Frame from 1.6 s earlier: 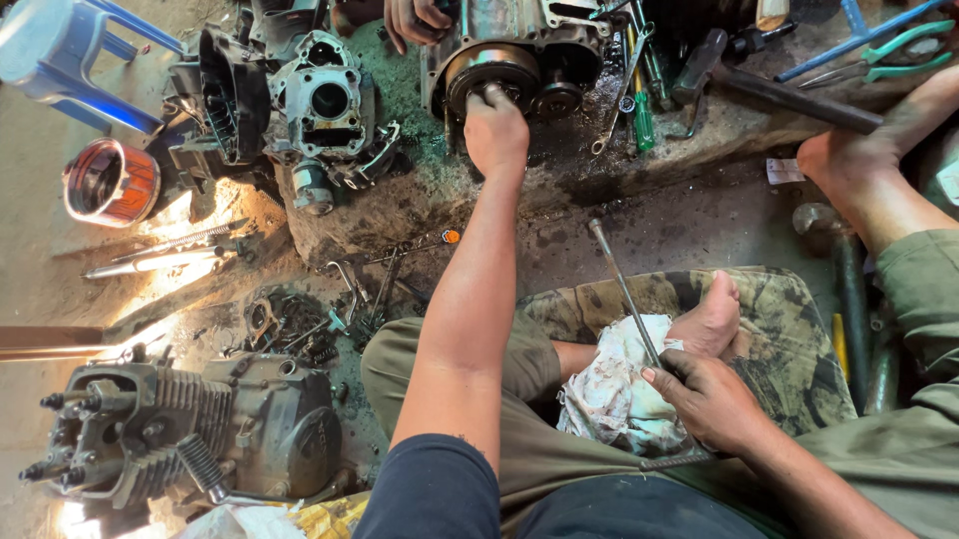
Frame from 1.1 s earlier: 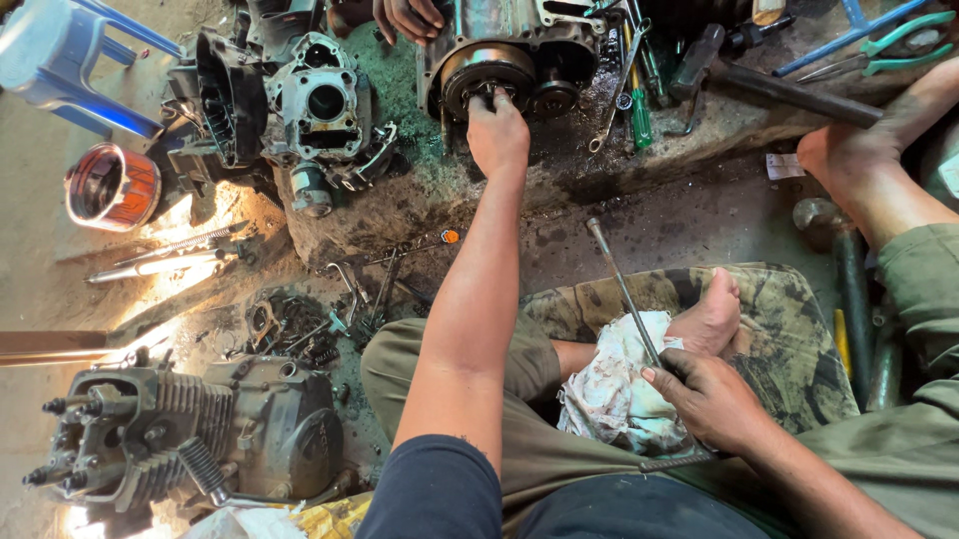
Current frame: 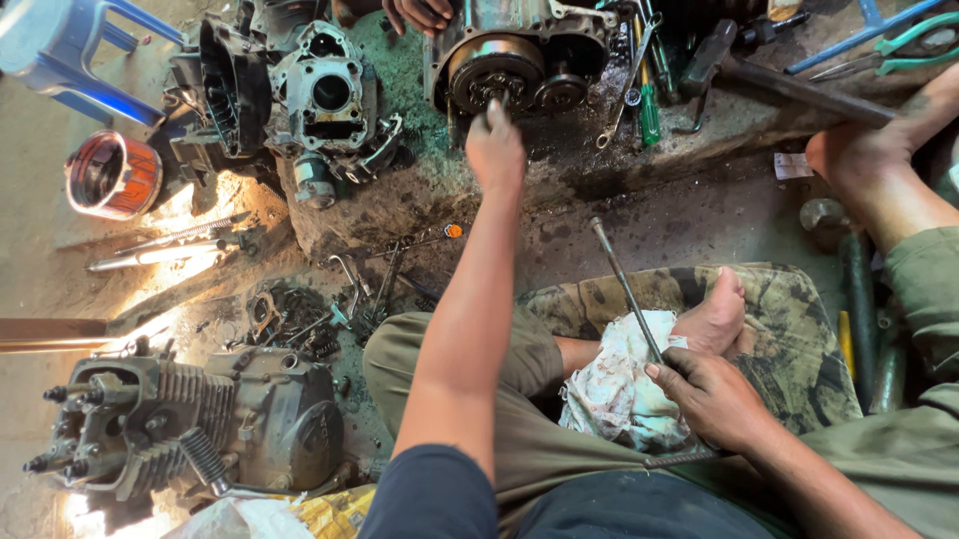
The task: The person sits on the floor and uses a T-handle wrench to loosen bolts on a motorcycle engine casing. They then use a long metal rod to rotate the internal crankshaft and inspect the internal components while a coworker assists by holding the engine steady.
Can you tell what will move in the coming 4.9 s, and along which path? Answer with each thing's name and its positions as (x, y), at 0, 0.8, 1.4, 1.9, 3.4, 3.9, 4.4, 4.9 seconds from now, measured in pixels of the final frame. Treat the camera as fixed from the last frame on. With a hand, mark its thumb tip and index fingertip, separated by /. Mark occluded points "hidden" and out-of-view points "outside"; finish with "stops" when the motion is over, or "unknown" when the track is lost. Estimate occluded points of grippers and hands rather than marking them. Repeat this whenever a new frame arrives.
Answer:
T-handle socket wrench: (643, 325) (585, 226) (535, 198) (535, 199) (527, 188) (522, 184) (519, 190) (512, 190)
left hand: (493, 108)/(509, 129) (544, 174)/(546, 194) (535, 170)/(535, 192) (534, 169)/(534, 192) (527, 167)/(525, 189) (524, 165)/(524, 185) (521, 163)/(524, 183) (514, 163)/(519, 185)
right hand: (653, 370)/(664, 375) (592, 259)/(596, 281) (533, 238)/(533, 253) (538, 228)/(535, 247) (531, 229)/(528, 244) (531, 222)/(524, 243) (531, 289)/(515, 306) (526, 300)/(516, 308)

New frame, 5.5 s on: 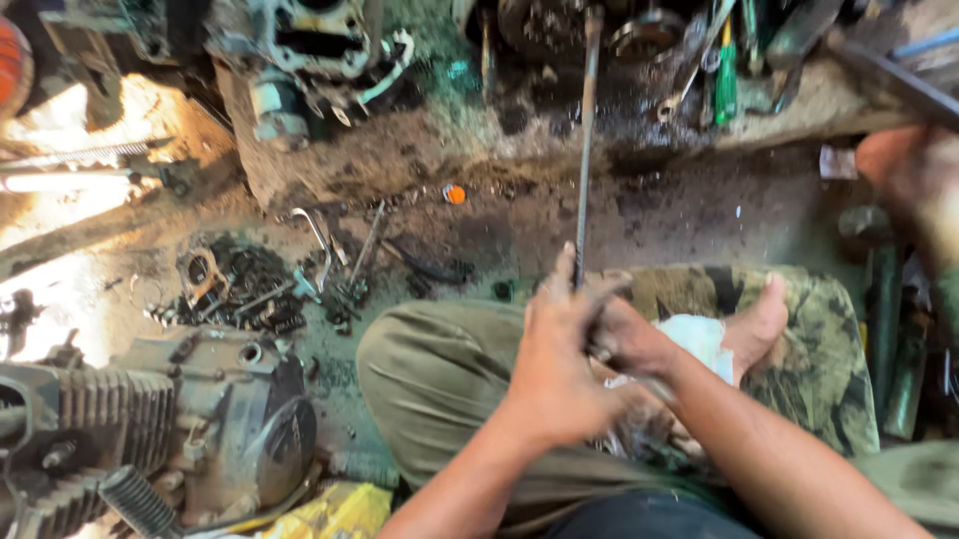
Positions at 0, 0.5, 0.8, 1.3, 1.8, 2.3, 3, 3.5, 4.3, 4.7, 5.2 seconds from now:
T-handle socket wrench: (583, 187) (586, 180) (593, 179) (603, 193) (596, 203) (604, 195) (625, 169) (603, 171) (596, 182) stops
left hand: (649, 371)/(614, 276) (566, 300)/(587, 283) (578, 295)/(588, 274) (579, 377)/(575, 344) (593, 349)/(589, 340) (619, 373)/(593, 340) (624, 351)/(620, 326) (594, 353)/(591, 332) (589, 353)/(590, 333) (592, 356)/(596, 335) (594, 358)/(598, 334)
right hand: (602, 345)/(564, 305) (572, 341)/(556, 329) (584, 340)/(567, 331) (576, 341)/(565, 325) (594, 342)/(593, 328) (602, 334)/(604, 328) (639, 335)/(627, 302) (595, 340)/(583, 317) (589, 341)/(585, 328) (597, 340)/(609, 338) (599, 339)/(612, 338)

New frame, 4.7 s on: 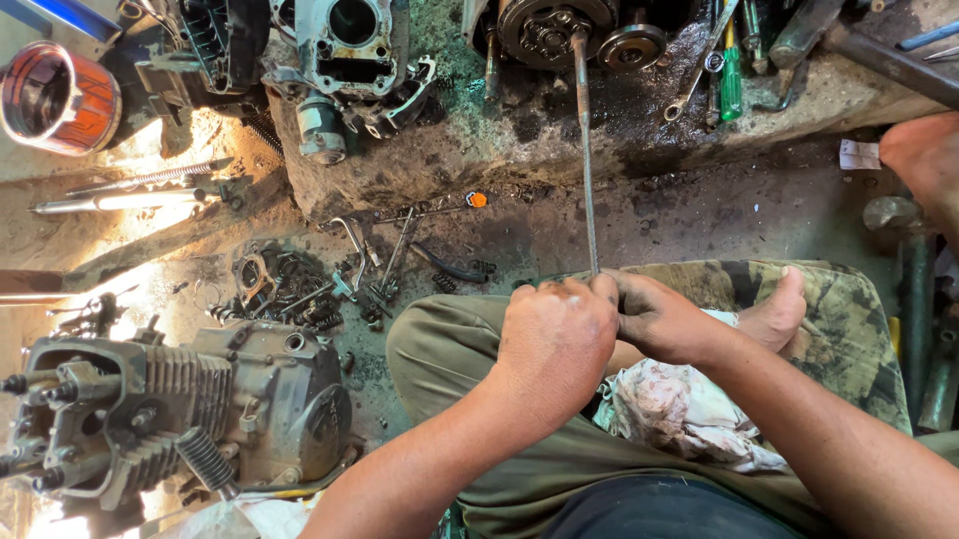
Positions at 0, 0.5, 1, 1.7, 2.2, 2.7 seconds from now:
T-handle socket wrench: (587, 177) (588, 172) (590, 176) (569, 167) (564, 168) (580, 170)
left hand: (583, 331)/(584, 310) (585, 333)/(586, 309) (590, 325)/(589, 305) (554, 307)/(553, 304) (549, 303)/(541, 295) (577, 302)/(557, 285)
right hand: (595, 321)/(607, 321) (595, 320)/(610, 321) (593, 318)/(611, 319) (554, 311)/(563, 307) (555, 316)/(556, 314) (591, 315)/(597, 305)

